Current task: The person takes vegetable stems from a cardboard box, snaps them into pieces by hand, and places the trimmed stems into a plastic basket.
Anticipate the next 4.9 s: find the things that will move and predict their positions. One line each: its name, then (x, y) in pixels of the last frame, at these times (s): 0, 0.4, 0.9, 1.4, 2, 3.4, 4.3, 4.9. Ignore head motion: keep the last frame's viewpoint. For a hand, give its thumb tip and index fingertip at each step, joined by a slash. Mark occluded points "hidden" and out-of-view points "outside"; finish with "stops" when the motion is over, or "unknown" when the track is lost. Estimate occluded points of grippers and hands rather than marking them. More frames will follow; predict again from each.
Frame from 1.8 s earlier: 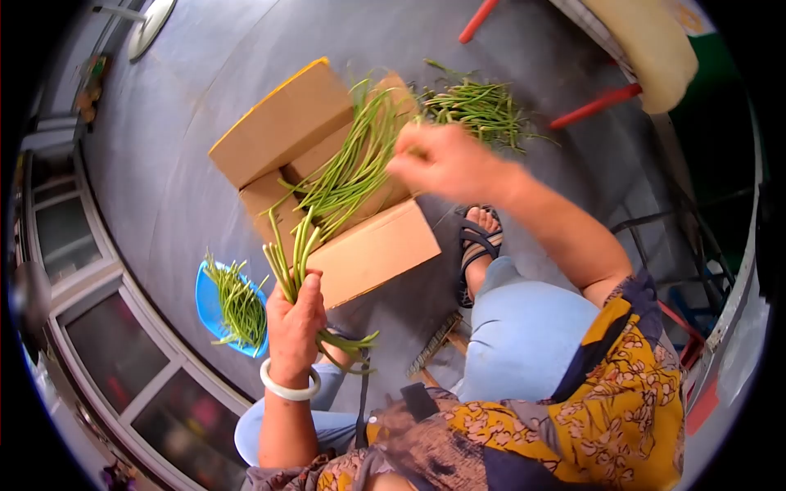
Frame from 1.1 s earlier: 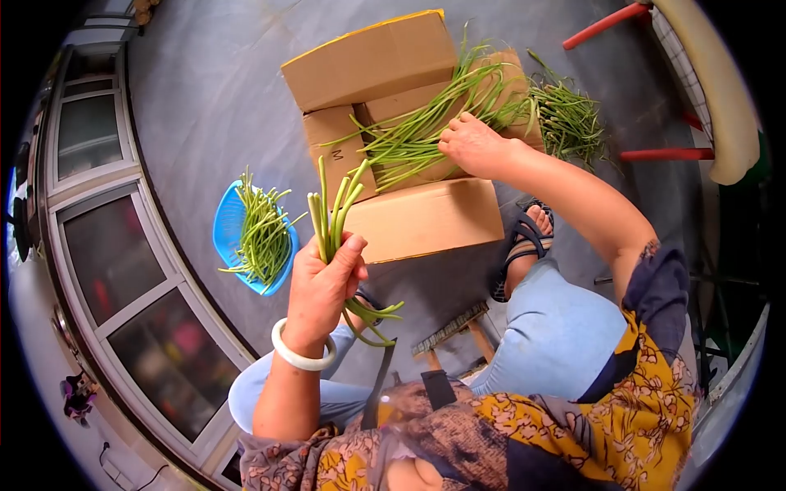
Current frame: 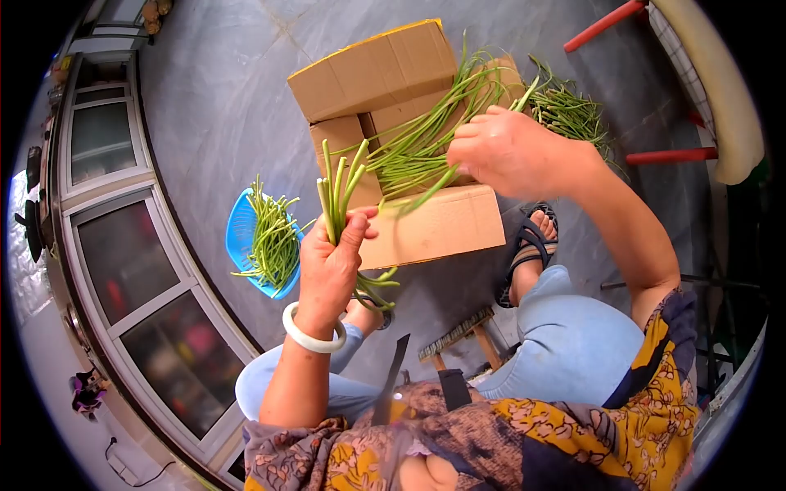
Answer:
bunch of green garlic stems: (336, 221) (373, 232) (355, 229) (350, 224) (358, 225) (354, 228) (365, 235) (340, 228)
pair of green garlic stems: (440, 184) (419, 213) (408, 200) (405, 194) (418, 187) (427, 195) (426, 214) (382, 197)
left hand: (359, 215)/(370, 220) (398, 240)/(406, 229) (380, 229)/(389, 228) (375, 220)/(381, 220) (385, 224)/(393, 224) (385, 233)/(390, 227) (394, 239)/(401, 236) (359, 220)/(376, 220)
right hand: (472, 172)/(468, 167) (448, 197)/(448, 189) (473, 173)/(462, 162) (483, 168)/(492, 167) (466, 152)/(472, 170) (635, 103)/(623, 83) (498, 178)/(504, 176) (565, 103)/(570, 82)

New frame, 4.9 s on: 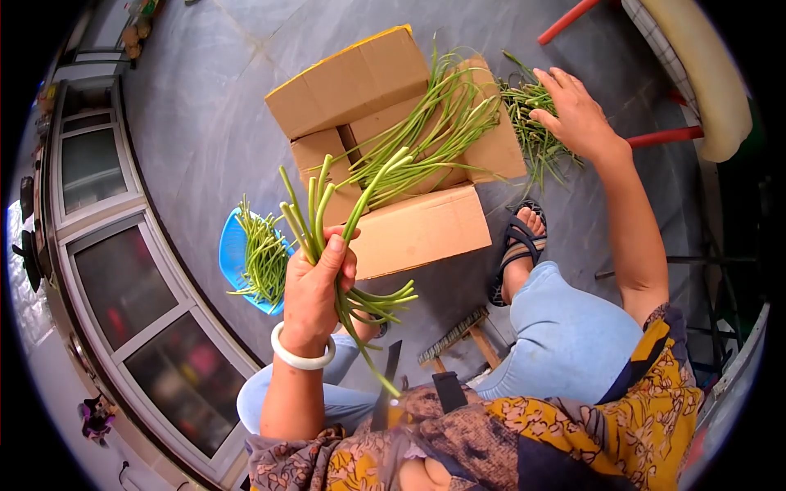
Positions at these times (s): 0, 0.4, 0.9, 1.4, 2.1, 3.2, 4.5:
bunch of green garlic stems: (319, 243) (306, 243) (294, 251) (332, 239) (348, 247) (350, 241) (243, 287)
left hand: (337, 233)/(355, 232) (317, 230)/(332, 232) (320, 238)/(324, 232) (356, 233)/(364, 233) (378, 248)/(379, 257) (377, 239)/(381, 248) (234, 256)/(248, 268)
right hand: (539, 95)/(543, 73) (454, 171)/(447, 163) (451, 159)/(445, 155) (434, 203)/(435, 205) (439, 198)/(435, 203) (432, 219)/(438, 219) (511, 109)/(501, 82)

